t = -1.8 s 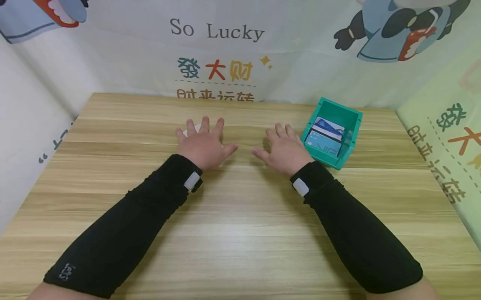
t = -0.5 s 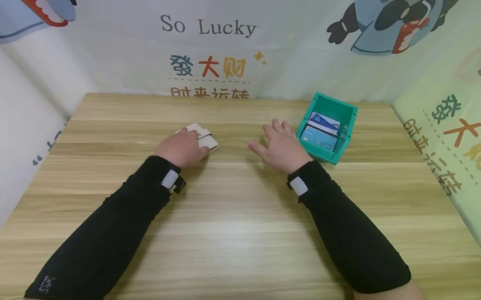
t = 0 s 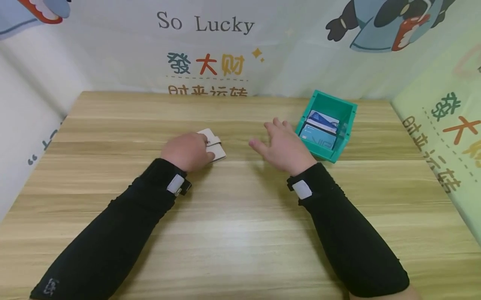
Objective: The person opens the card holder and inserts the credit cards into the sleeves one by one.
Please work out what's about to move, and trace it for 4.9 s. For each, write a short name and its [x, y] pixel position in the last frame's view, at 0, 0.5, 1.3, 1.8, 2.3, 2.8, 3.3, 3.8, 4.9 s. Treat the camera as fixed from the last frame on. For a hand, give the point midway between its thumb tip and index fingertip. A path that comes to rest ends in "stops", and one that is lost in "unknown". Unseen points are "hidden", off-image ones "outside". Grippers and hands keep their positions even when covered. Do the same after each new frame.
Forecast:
white card holder with snap strap: [205, 148] [224, 160] [244, 192] [245, 195] stops
left hand: [206, 152] [221, 166] [240, 188] [241, 190] [241, 192] [241, 192] [239, 192] [239, 192] [251, 198]
right hand: [251, 133] [253, 139] [246, 169] [243, 187] [244, 188] [243, 189] [242, 189] [244, 189] [261, 190]

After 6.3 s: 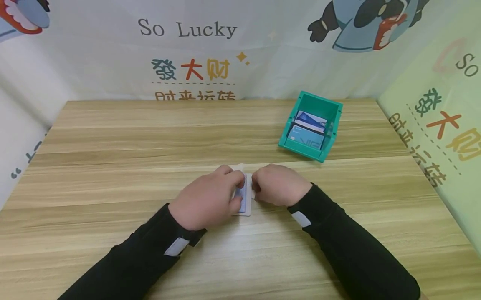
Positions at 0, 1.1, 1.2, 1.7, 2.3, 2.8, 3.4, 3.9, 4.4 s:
white card holder with snap strap: [238, 193] [232, 185] stops
left hand: [233, 188] [207, 177] [207, 178] [206, 182] stops
right hand: [251, 190] [259, 183] [259, 183] [259, 184] [280, 142] [291, 133] [294, 137] [294, 136] [293, 131]

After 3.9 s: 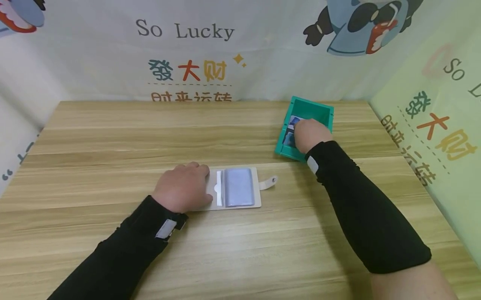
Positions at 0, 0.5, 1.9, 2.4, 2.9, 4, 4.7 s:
teal VIP card: [295, 137] [295, 136] [256, 146] [240, 157] [232, 160] [216, 174] [216, 181]
left hand: [204, 183] [204, 183] [218, 159] [226, 155] [220, 151] [207, 162] [207, 166]
right hand: [290, 137] [289, 132] [255, 138] [241, 149] [239, 154] [238, 184] unknown

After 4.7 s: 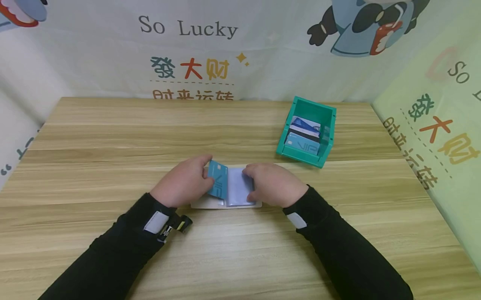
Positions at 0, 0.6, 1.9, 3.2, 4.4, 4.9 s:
teal VIP card: [217, 180] [218, 183] [228, 185] [236, 186] stops
left hand: [208, 165] [209, 169] [217, 177] [222, 178] stops

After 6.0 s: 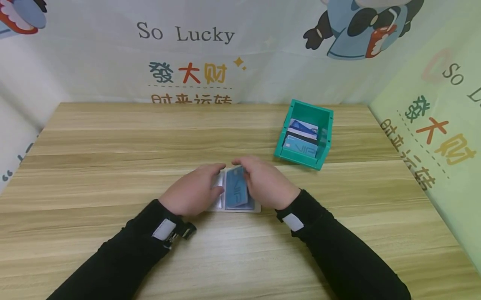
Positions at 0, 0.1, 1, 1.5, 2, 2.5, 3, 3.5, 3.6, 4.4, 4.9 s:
teal VIP card: [237, 187] [236, 187] [224, 183] [213, 191] stops
teal VIP card: [301, 147] [301, 147] [301, 147] [301, 147] [298, 146] [296, 145] [295, 144] [296, 143] [296, 142] [301, 136] [283, 140]
left hand: [219, 174] [215, 171] [204, 163] [206, 167] [208, 184] stops
right hand: [232, 167] [232, 166] [222, 171] [220, 187] [271, 144] [289, 145] [289, 145] [290, 140] [290, 139] [295, 130] [277, 134]

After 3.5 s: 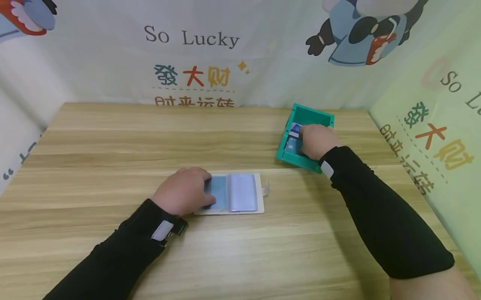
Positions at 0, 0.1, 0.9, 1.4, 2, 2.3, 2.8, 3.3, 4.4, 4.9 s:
teal VIP card: [298, 146] [298, 145] [303, 139] [286, 143] [264, 154] [261, 167] [248, 178] [241, 183] [236, 187] [234, 189]
right hand: [292, 143] [292, 142] [297, 134] [280, 137] [258, 147] [252, 158] [241, 163] [233, 169] [230, 172] [230, 176]

